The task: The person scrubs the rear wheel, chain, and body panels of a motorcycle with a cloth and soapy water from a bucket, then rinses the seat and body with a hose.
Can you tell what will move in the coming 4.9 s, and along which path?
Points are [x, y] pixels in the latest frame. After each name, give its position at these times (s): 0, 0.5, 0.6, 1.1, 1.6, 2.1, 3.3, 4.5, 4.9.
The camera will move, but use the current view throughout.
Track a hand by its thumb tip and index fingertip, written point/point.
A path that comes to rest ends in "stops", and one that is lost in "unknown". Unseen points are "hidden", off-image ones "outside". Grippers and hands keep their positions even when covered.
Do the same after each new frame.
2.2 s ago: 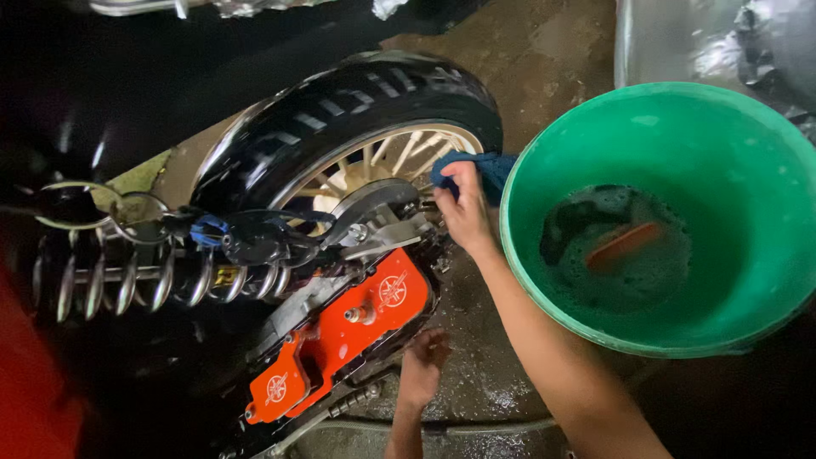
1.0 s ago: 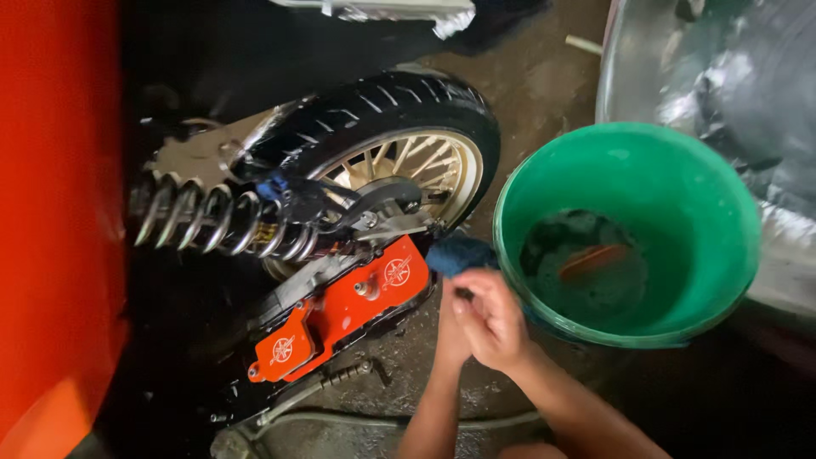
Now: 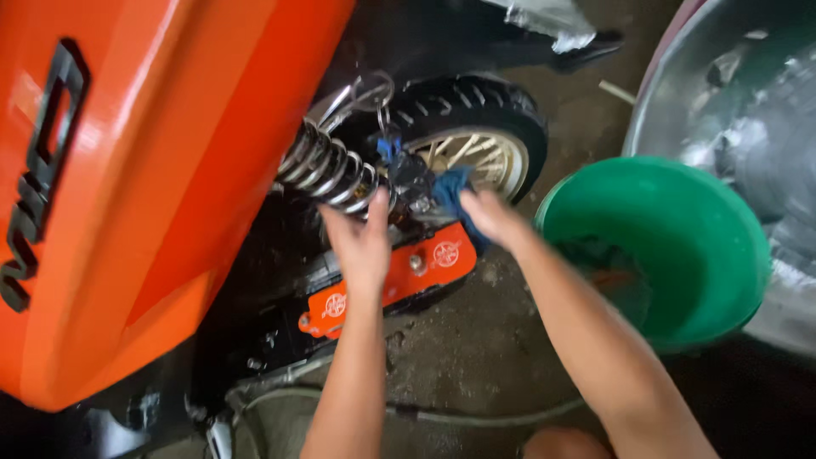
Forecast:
blue cloth: [454, 195] [435, 225] [444, 224] [475, 201] [441, 260] [606, 209] [477, 206] [413, 283] [409, 284]
left hand: [379, 193]/[334, 172] [368, 189]/[331, 174] [374, 189]/[340, 174] [375, 192]/[337, 173] [382, 183]/[348, 168] [570, 251]/[570, 218] [473, 245]/[492, 238] [400, 329]/[428, 315] [400, 337]/[422, 327]
right hand: [456, 190]/[461, 196] [451, 233]/[440, 222] [456, 213]/[453, 206] [459, 211]/[467, 205] [451, 270]/[453, 254] [587, 179]/[594, 169] [468, 199]/[484, 196] [403, 278]/[414, 265] [401, 282]/[412, 272]

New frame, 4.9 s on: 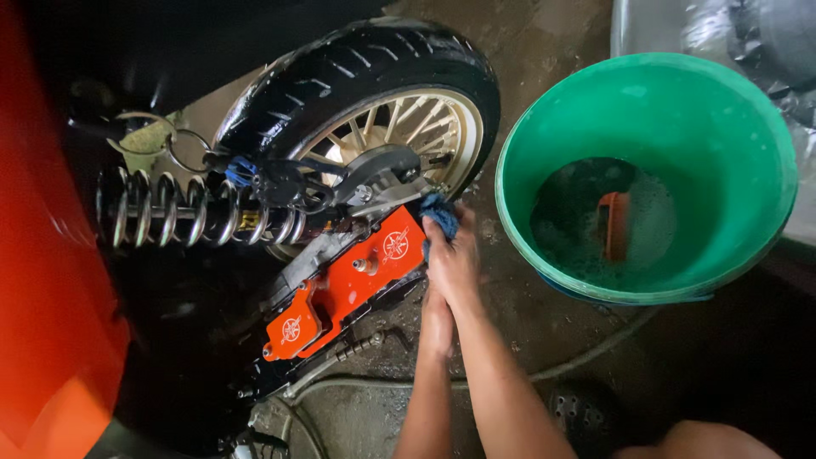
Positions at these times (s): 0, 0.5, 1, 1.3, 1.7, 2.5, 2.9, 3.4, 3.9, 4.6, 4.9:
blue cloth: [437, 218] [440, 255] [450, 228] [441, 241] [449, 225] [450, 223] [464, 255] [463, 234] [471, 212] [498, 240] [457, 249]
left hand: [433, 273]/[457, 262] [422, 293]/[441, 278] [448, 282]/[449, 268] [446, 290]/[444, 273] [446, 293]/[450, 278] [429, 290]/[450, 291] [421, 294]/[438, 280] [414, 293]/[428, 275] [422, 293]/[438, 307] [448, 289]/[455, 304] [440, 290]/[456, 293]
right hand: [427, 216]/[441, 204] [429, 249]/[433, 231] [447, 228]/[451, 246] [440, 237]/[439, 239] [442, 236]/[468, 209] [438, 230]/[457, 211] [498, 239]/[469, 235] [434, 240]/[422, 250] [453, 215]/[448, 222] [529, 206]/[542, 207] [512, 211]/[474, 198]

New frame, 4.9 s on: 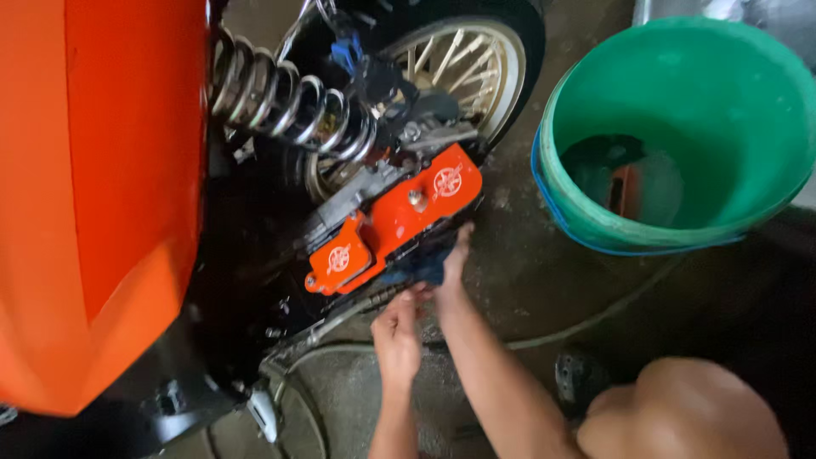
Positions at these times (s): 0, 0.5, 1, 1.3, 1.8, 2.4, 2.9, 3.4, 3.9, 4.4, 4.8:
blue cloth: [425, 265] [467, 188] [446, 229] [458, 248] [442, 216] [439, 218] [438, 219] [434, 221] [421, 232] [406, 245] [394, 248]
left hand: [409, 302]/[425, 305] [400, 316]/[415, 312] [405, 321]/[417, 325] [416, 308]/[422, 294] [436, 299]/[424, 273] [437, 292]/[438, 277] [437, 278]/[447, 266] [424, 280]/[433, 270] [410, 282]/[389, 257] [405, 283]/[379, 257] [401, 281]/[377, 255]
right hand: [472, 227]/[439, 221] [473, 201]/[452, 191] [448, 239]/[438, 233] [455, 240]/[457, 247] [442, 220]/[431, 217] [424, 226]/[416, 234] [432, 212]/[425, 212] [444, 226]/[435, 211] [405, 239]/[411, 238] [412, 235]/[414, 236] [404, 242]/[420, 250]

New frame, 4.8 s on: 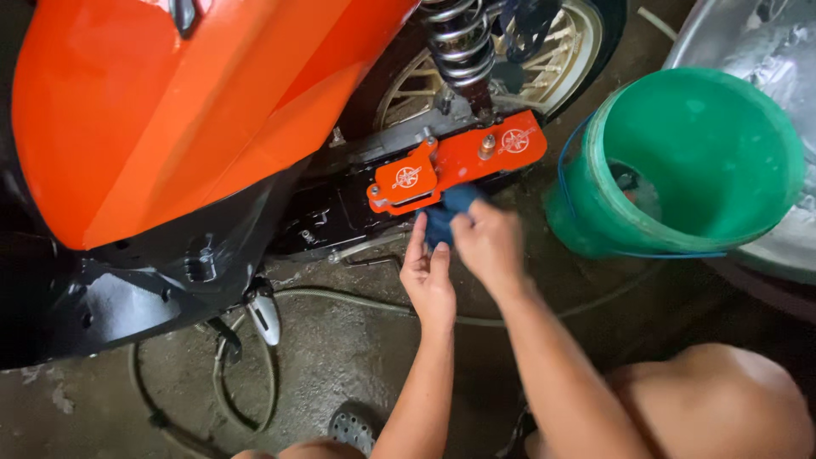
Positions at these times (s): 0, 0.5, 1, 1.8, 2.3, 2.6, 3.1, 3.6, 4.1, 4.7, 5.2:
blue cloth: [449, 214] [468, 209] [457, 218] [435, 249] [447, 245] [363, 277] [375, 276] [368, 274] [422, 261] [479, 247] [497, 212]
left hand: [443, 247]/[424, 217] [440, 249]/[416, 220] [420, 253]/[425, 242] [380, 255]/[403, 256] [391, 257]/[410, 259] [362, 291]/[367, 280] [359, 286]/[359, 278] [373, 288]/[375, 279] [388, 264]/[396, 255] [450, 258]/[450, 255] [442, 248]/[457, 237]
right hand: [465, 210]/[475, 223] [484, 191]/[487, 184] [496, 191]/[494, 184] [465, 224]/[453, 222] [463, 225]/[447, 221] [372, 274]/[371, 273] [394, 266]/[394, 264] [390, 259]/[386, 252] [416, 245]/[414, 244] [494, 233]/[489, 222] [497, 210]/[505, 193]

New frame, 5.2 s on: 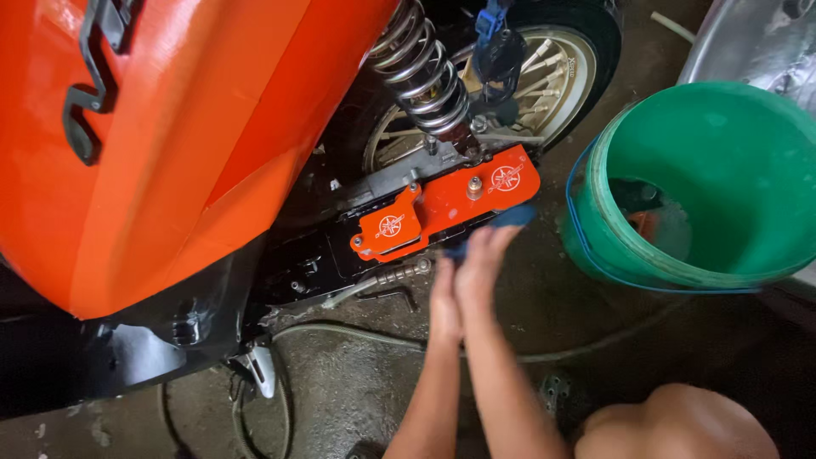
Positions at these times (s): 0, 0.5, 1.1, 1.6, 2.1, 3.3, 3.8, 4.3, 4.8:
blue cloth: [500, 224] [469, 238] [481, 219] [459, 221] [473, 234] [442, 234] [441, 238] [488, 226] [525, 208]
left hand: [446, 262]/[461, 250] [448, 267]/[427, 243] [466, 257]/[458, 237] [458, 261]/[448, 241] [469, 267]/[456, 244] [475, 265]/[466, 241] [468, 261]/[462, 245] [484, 257]/[484, 245] [518, 254]/[511, 227]
right hand: [498, 224]/[508, 204] [467, 250]/[484, 221] [474, 233]/[475, 218] [461, 233]/[460, 227] [479, 239]/[475, 230] [450, 232]/[426, 194] [475, 251]/[435, 220] [526, 236]/[519, 204] [553, 209]/[540, 178]

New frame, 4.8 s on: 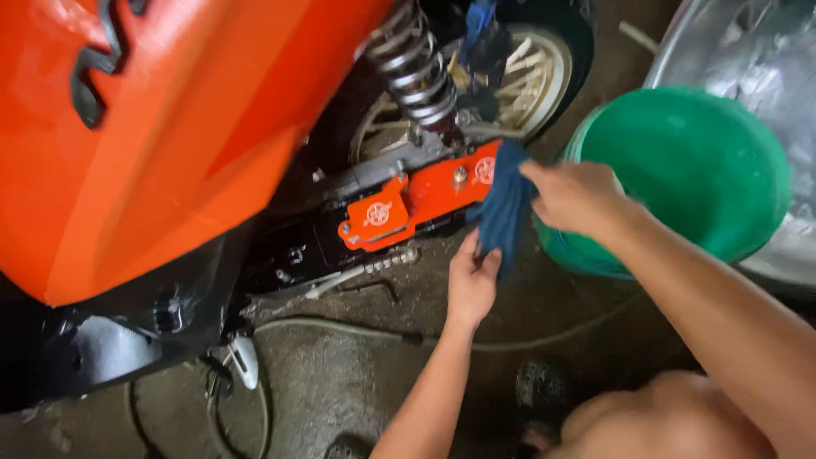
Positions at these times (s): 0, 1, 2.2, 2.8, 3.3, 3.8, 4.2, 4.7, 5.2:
blue cloth: [505, 207] [441, 176] [292, 282] [364, 341] [328, 312] [310, 306] [295, 300] [280, 295] hidden
left hand: [497, 253]/[491, 225] [492, 258]/[475, 212] [389, 318]/[393, 303] [373, 349]/[388, 346] [287, 317]/[295, 308] [264, 315]/[276, 307] [261, 287]/[262, 276] [263, 288]/[255, 282] [269, 281]/[259, 269]
right hand: [532, 209]/[520, 177] [460, 188]/[448, 167] [265, 324]/[281, 307] [382, 314]/[376, 309] [342, 312]/[340, 301] [255, 339]/[260, 330] [288, 337]/[293, 312] [325, 315]/[319, 310] [329, 306]/[323, 303]

